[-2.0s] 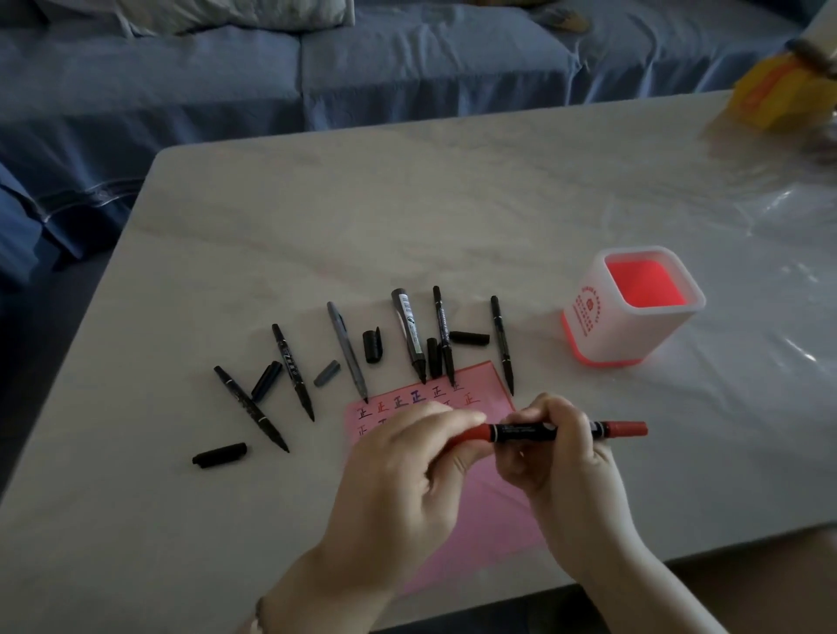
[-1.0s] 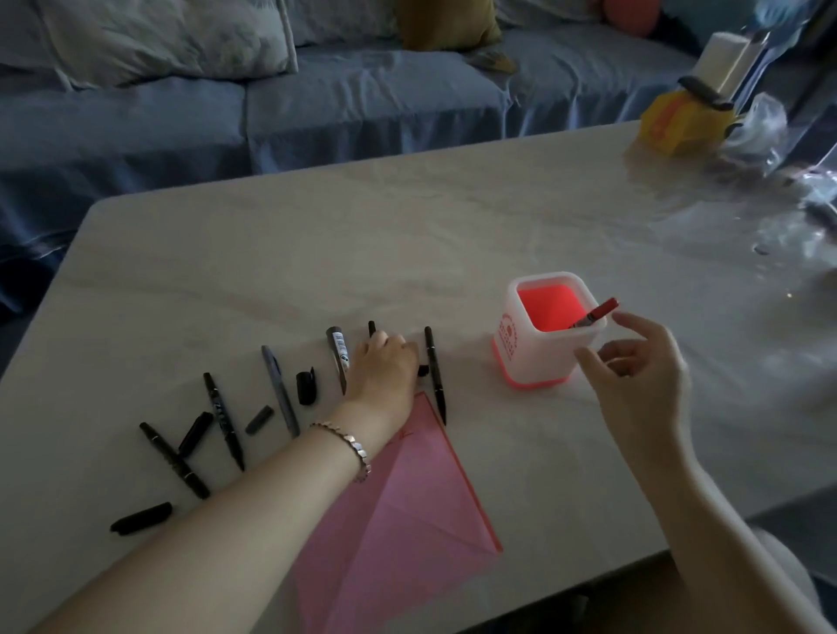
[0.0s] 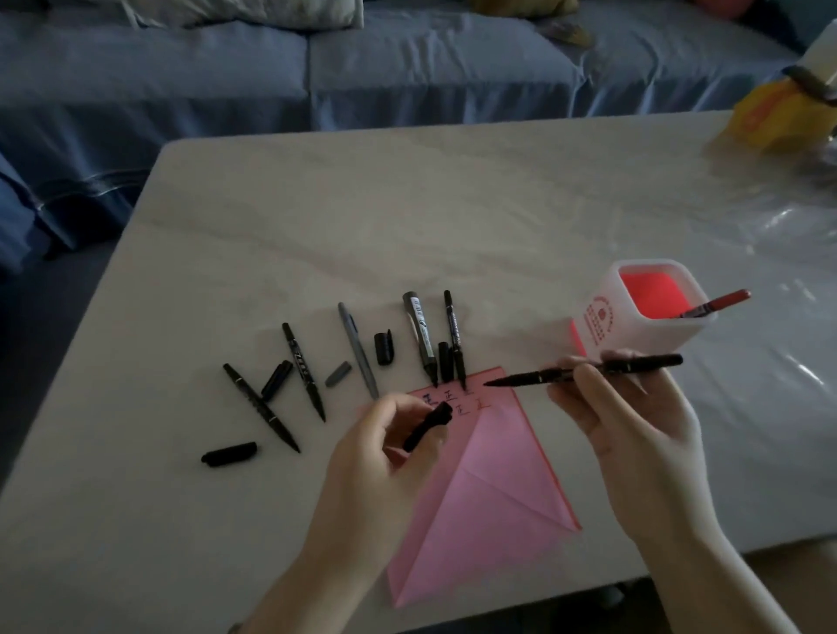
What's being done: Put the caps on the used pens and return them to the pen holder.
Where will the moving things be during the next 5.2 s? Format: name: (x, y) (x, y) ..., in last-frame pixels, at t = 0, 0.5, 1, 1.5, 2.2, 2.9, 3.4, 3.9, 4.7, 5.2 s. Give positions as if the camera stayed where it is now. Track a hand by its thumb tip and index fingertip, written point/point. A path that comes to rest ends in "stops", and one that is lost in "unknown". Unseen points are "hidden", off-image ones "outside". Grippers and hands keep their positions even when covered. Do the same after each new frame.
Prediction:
thin black marker pen: (585, 371) (553, 397) (537, 419) (528, 443) (685, 311) (648, 313) stops
black pen cap: (428, 426) (430, 437) (444, 450) (471, 475) hidden hidden hidden hidden hidden hidden
thin black marker pen: (455, 340) (455, 340) (455, 340) (455, 340) (455, 340) (455, 340) (473, 332) (531, 363) (514, 423) (520, 443)
black pen cap: (446, 362) (446, 362) (446, 362) (446, 362) (446, 362) (446, 370) (384, 394) (397, 433) (430, 451) (444, 461)
left hand: (448, 430)/(446, 416) (448, 443)/(452, 431) (482, 449)/(490, 436) (478, 477)/(481, 515) (455, 380)/(461, 370) (445, 376)/(461, 340) (404, 397)/(401, 385) (417, 429)/(417, 415) (465, 457)/(472, 436) (466, 457)/(476, 475)
right hand: (591, 378)/(592, 356) (570, 408)/(564, 377) (547, 446)/(518, 414) (518, 469)/(497, 448) (672, 307)/(659, 292) (565, 414)/(563, 389) (472, 328)/(486, 313) (516, 364)/(524, 349) (531, 426)/(493, 410) (523, 457)/(501, 439)

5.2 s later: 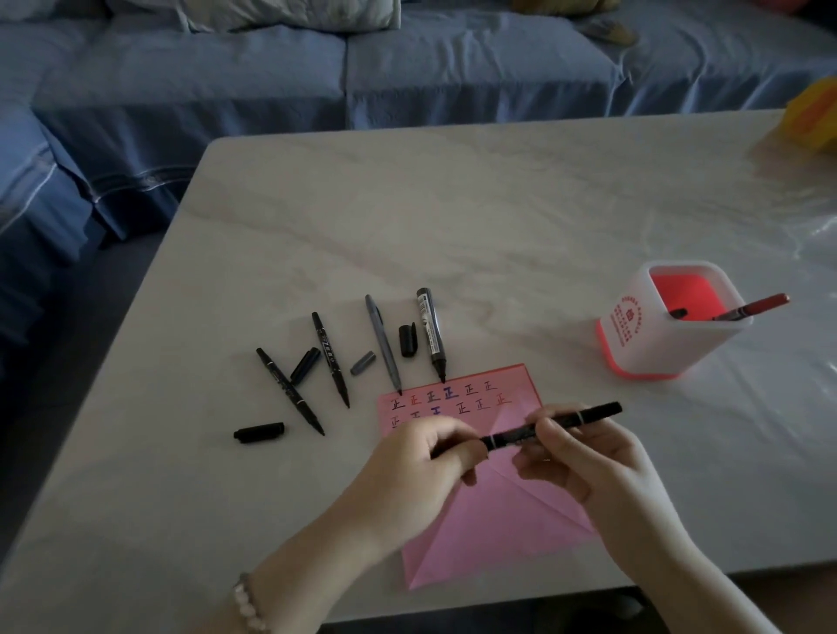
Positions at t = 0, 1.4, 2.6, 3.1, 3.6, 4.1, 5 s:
thin black marker pen: (540, 429) (678, 305) (678, 305) (678, 305) (678, 305) (678, 305) hidden
thick whiteboard marker: (432, 333) (443, 324) (544, 381) (515, 418) (518, 423) (783, 305) (685, 300)
wide black marker cap: (408, 340) (336, 380) (426, 433) (431, 454) (465, 457) (722, 287) hidden
left hand: (486, 446)/(495, 463) (361, 372)/(361, 350) (462, 454)/(453, 423) (474, 452)/(478, 447) (464, 443)/(464, 484) (466, 412)/(475, 428) (373, 362)/(365, 359)
right hand: (543, 443)/(522, 428) (439, 326)/(458, 311) (539, 403)/(523, 380) (531, 420)/(498, 405) (526, 430)/(496, 415) (786, 294)/(782, 283) (449, 415)/(439, 390)

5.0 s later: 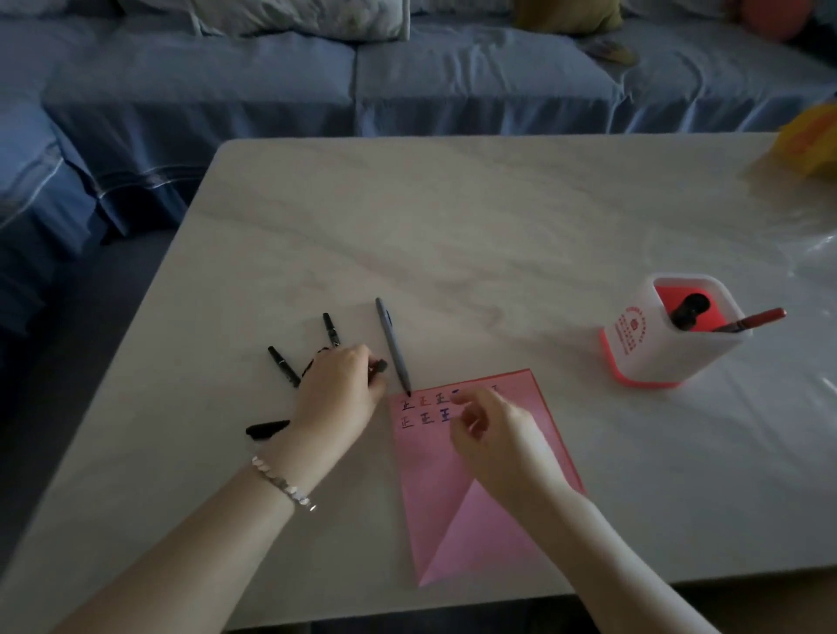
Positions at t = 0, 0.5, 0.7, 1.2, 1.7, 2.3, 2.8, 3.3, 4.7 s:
gray pen: (394, 345) (387, 340) (399, 354) (501, 373) (495, 380) (472, 408) (491, 416) (801, 303) hidden
small gray pen cap: (377, 369) (311, 422) (327, 418) (385, 422) (392, 432) (386, 444) (419, 444) hidden hidden
left hand: (381, 363)/(373, 360) (336, 426)/(331, 425) (347, 423)/(345, 419) (405, 426)/(414, 416) (412, 436)/(419, 417) (421, 444)/(417, 422) (448, 449)/(445, 437) (504, 382)/(509, 380) (268, 389)/(277, 378)
right hand: (456, 416)/(446, 391) (398, 342)/(397, 345) (390, 346)/(386, 349) (505, 377)/(502, 369) (496, 387)/(490, 381) (475, 415)/(469, 387) (487, 412)/(478, 399) (800, 295)/(824, 272) (352, 352)/(351, 347)

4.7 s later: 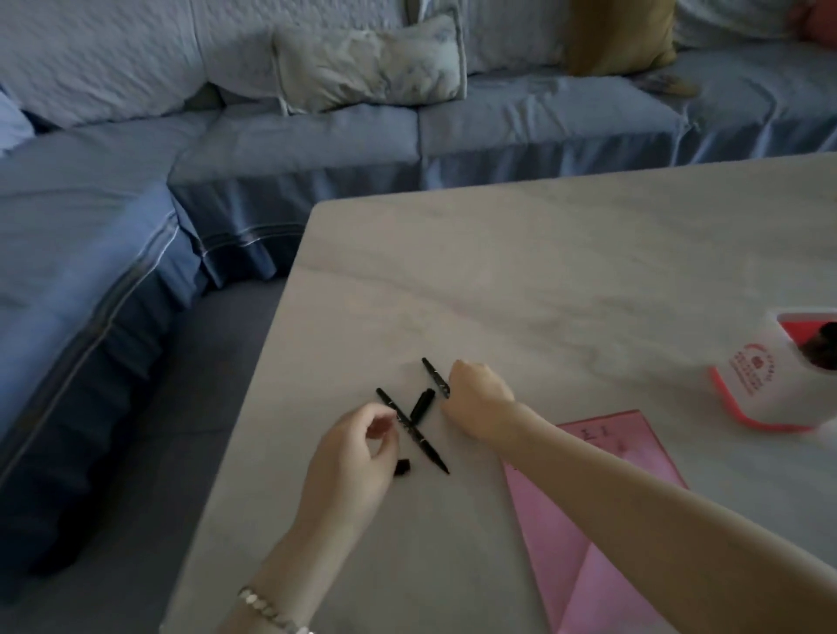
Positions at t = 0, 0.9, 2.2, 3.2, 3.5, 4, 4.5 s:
thin black marker pen: (441, 383) (655, 395) (625, 457) outside outside hidden hidden
black pen cap: (421, 407) (509, 442) (545, 466) outside hidden hidden hidden
left hand: (394, 430)/(402, 419) (522, 441)/(530, 428) (560, 471)/(583, 464) outside outside (776, 468)/(792, 474) (399, 456)/(387, 432)
right hand: (457, 393)/(454, 388) (625, 402)/(645, 388) (611, 469)/(609, 456) outside outside outside (507, 425)/(506, 430)

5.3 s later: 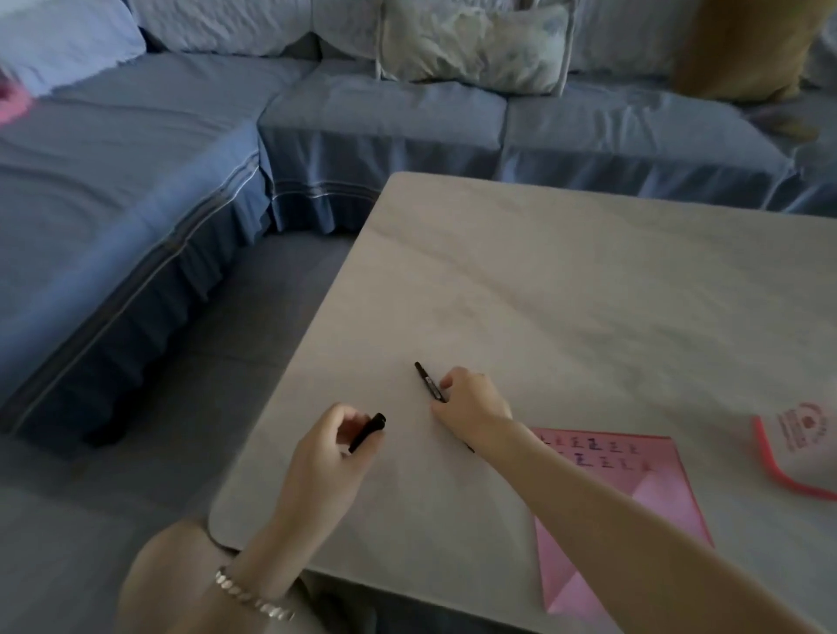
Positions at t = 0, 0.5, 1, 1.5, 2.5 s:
thin black marker pen: (438, 395) (625, 408) (697, 435) (635, 455) (786, 469)
black pen cap: (368, 431) (502, 431) (581, 461) (560, 464) (711, 459)
left hand: (384, 425)/(372, 428) (514, 435)/(514, 426) (597, 465)/(608, 454) (589, 473)/(599, 462) (701, 466)/(706, 447)
right hand: (439, 396)/(443, 384) (618, 400)/(673, 333) (697, 433)/(803, 386) (694, 457)/(709, 429) outside/(827, 457)

